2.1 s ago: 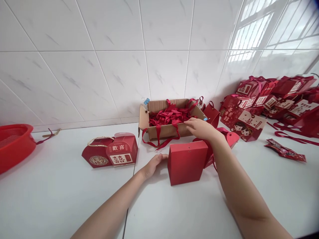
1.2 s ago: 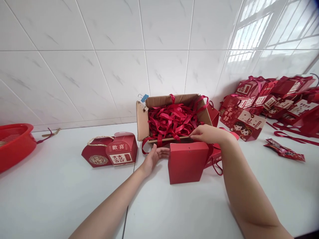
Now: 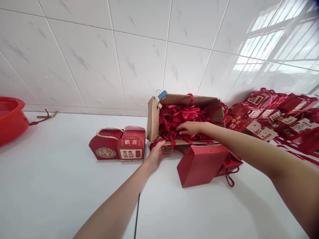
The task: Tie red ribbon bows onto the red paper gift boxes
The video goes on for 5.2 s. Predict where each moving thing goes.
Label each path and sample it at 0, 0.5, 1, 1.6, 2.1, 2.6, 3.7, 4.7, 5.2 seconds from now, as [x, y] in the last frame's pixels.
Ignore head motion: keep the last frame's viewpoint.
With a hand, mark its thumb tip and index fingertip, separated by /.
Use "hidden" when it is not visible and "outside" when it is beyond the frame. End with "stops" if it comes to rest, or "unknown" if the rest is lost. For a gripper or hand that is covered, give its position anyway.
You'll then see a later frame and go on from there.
open cardboard box: [185, 121] [186, 122] [185, 121] [183, 119] [183, 118] [183, 118] [179, 118] stops
bunch of red ribbons: [182, 119] [182, 120] [182, 122] [192, 113] [211, 114] [221, 102] [225, 70] [173, 149] [173, 149]
left hand: [165, 141]/[171, 143] [165, 141]/[171, 144] [165, 141]/[170, 143] [165, 139]/[169, 142] [162, 136]/[167, 140] [162, 135]/[167, 140] [163, 140]/[166, 139] [158, 148]/[162, 141] [164, 149]/[167, 146]
right hand: [181, 134]/[176, 133] [183, 136]/[176, 131] [181, 135]/[176, 135] [197, 96]/[197, 95] [224, 95]/[228, 93] [239, 75]/[235, 71] [241, 42]/[237, 37] [221, 163]/[199, 144] [222, 158]/[213, 150]

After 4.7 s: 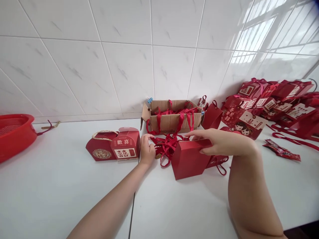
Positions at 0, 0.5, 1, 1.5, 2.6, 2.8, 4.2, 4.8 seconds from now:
plain red paper gift box: [190, 159] [192, 157] [193, 158] [194, 160] [194, 160] [194, 161] [210, 165] [210, 165]
dark red strap with flower-shaped end: hidden hidden hidden hidden hidden [159, 137] [243, 167] [247, 166]
single red satin ribbon: hidden hidden hidden hidden hidden [162, 149] [208, 173] [218, 176]
left hand: [152, 145]/[155, 139] [157, 146]/[160, 143] [159, 144]/[160, 142] [159, 145]/[160, 142] [160, 143]/[159, 143] [160, 134]/[158, 134] [238, 160]/[271, 172] [231, 150]/[264, 169]
right hand: [204, 152]/[185, 138] [206, 148]/[199, 142] [206, 149]/[194, 140] [203, 148]/[195, 147] [201, 147]/[201, 146] [201, 147]/[200, 146] [242, 154]/[246, 162] [252, 154]/[254, 160]

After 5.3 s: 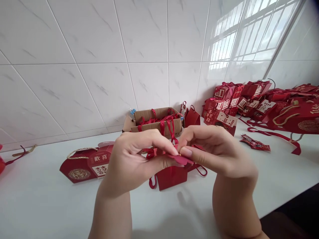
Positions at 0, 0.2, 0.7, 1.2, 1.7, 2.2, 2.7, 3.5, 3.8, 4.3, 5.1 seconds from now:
dark red strap with flower-shaped end: [183, 161] [184, 173] [184, 177] [184, 164] [185, 171] [173, 126] [172, 143] [164, 137] [159, 178] [157, 185] [160, 176]
single red satin ribbon: [167, 159] [177, 186] [171, 183] [170, 178] [169, 178] [170, 174] stops
left hand: [179, 158]/[180, 160] [178, 169]/[178, 166] [177, 166]/[174, 161] [172, 141]/[169, 137] [174, 134]/[175, 141] [185, 132]/[176, 114] [170, 124]/[172, 119] [165, 124]/[170, 129] [170, 134]/[174, 140] [177, 139]/[185, 146] [169, 136]/[173, 142]
right hand: [182, 155]/[184, 160] [185, 162]/[185, 167] [180, 160]/[179, 161] [179, 137]/[175, 141] [180, 135]/[177, 141] [179, 116]/[177, 119] [174, 120]/[171, 125] [182, 113]/[178, 120] [174, 125]/[180, 136] [184, 128]/[191, 145] [179, 138]/[174, 131]

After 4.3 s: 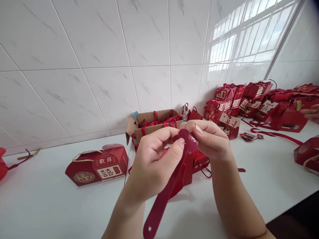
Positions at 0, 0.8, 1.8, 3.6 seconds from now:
dark red strap with flower-shaped end: [167, 186] [170, 177] [177, 181] [166, 164]
left hand: [185, 140]/[193, 147] [177, 137]/[181, 143] [182, 143]/[190, 144] [168, 128]/[175, 135]
right hand: [192, 129]/[198, 145] [187, 139]/[182, 132] [191, 133]/[187, 137] [200, 112]/[197, 116]

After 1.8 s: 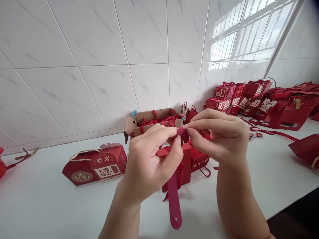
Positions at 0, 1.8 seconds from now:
dark red strap with flower-shaped end: [173, 181] [162, 164]
left hand: [178, 142]/[187, 143] [165, 127]/[171, 134]
right hand: [188, 131]/[183, 136] [197, 110]/[194, 114]

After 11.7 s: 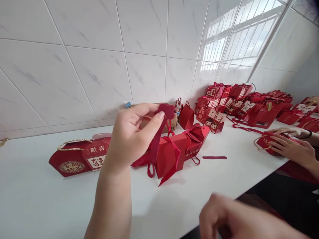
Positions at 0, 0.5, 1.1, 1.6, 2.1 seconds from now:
dark red strap with flower-shaped end: [157, 135] [176, 114] [176, 124] [190, 110] [195, 101]
single red satin ribbon: [176, 157] [176, 157] [176, 157] [175, 155] [145, 145]
left hand: [164, 115]/[171, 116] [170, 115]/[180, 111] [179, 109]/[181, 105] [171, 137]/[177, 134] [133, 127]/[136, 123]

